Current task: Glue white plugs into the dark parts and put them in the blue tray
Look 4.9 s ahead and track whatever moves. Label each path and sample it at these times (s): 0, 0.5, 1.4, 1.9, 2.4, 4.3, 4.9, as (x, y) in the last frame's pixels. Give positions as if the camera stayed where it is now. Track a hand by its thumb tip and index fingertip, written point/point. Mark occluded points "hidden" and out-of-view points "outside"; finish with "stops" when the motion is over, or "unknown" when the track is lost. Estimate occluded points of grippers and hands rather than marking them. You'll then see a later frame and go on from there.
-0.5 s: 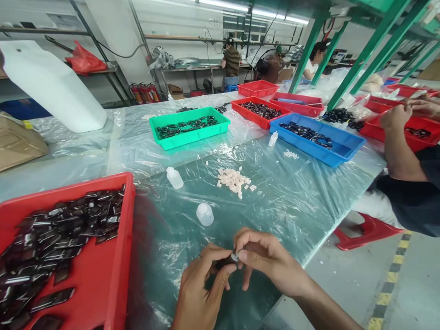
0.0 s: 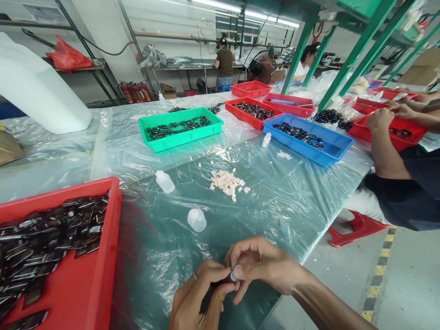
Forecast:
clear plastic glue bottle: (197, 220) (197, 220) (197, 220) (197, 220) (197, 220) (218, 189) (214, 205)
dark glossy plastic part: (223, 279) (221, 276) (222, 275) (269, 174) hidden hidden hidden
right hand: (234, 276)/(231, 274) (236, 269)/(233, 269) (229, 270)/(235, 272) (271, 175)/(270, 175) (233, 203)/(231, 195) (217, 202)/(211, 189) (218, 211)/(209, 201)

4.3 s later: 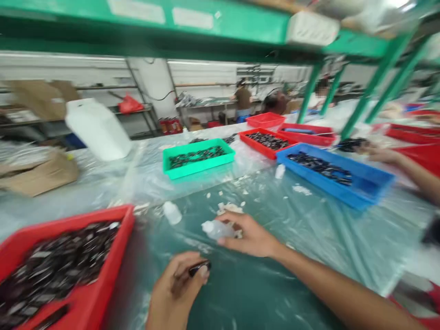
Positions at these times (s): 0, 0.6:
clear plastic glue bottle: (219, 230) (215, 249)
right hand: (216, 246)/(212, 228) (217, 257)/(208, 243)

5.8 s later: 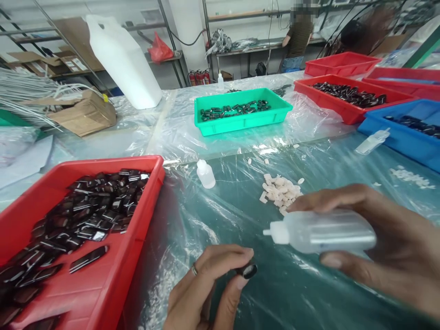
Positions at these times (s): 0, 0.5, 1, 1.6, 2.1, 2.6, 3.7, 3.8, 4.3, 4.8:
clear plastic glue bottle: (323, 232) (252, 245) (252, 250) stops
small white plug: hidden hidden hidden (341, 245) hidden outside outside outside hidden hidden
right hand: (314, 253)/(309, 215) (253, 266)/(249, 234) (325, 230)/(321, 221) (356, 257)/(341, 243) unknown

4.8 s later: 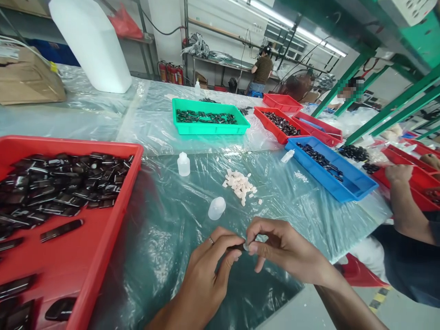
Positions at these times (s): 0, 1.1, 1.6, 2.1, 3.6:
clear plastic glue bottle: (217, 208) (217, 208) (217, 208) (217, 208) (230, 196)
dark glossy plastic part: (238, 247) (239, 253) (282, 206) hidden hidden
right hand: (248, 252)/(247, 251) (251, 258)/(244, 245) (291, 201)/(286, 206) (286, 189)/(279, 186) (231, 196)/(222, 186)

